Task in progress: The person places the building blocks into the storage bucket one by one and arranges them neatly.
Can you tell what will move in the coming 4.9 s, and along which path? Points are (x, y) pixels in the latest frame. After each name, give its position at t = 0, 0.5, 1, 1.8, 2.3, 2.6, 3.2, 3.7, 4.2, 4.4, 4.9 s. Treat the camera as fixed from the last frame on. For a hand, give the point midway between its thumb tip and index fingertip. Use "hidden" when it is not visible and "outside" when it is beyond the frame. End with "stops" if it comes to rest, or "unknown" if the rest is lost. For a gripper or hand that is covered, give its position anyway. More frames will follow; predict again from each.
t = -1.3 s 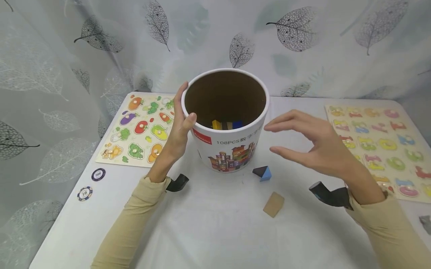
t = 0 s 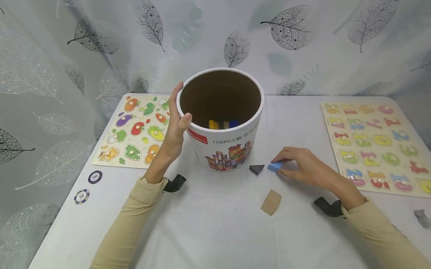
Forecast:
light blue triangular block: (275, 167) (286, 111) (236, 87) hidden hidden hidden hidden hidden hidden hidden hidden
dark triangular block: (257, 169) (257, 169) (257, 169) (257, 169) (257, 169) (257, 169) (269, 128) (240, 90) hidden hidden hidden
right hand: (278, 169) (291, 115) (243, 90) (271, 144) (260, 171) (258, 173) (274, 131) (243, 98) (252, 106) (264, 126) (269, 204)

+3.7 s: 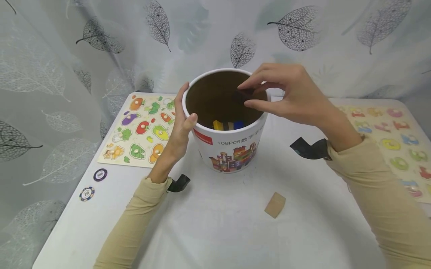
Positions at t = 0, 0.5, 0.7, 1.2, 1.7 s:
right hand: (248, 99) (257, 108) (269, 128) (273, 208) (274, 204)

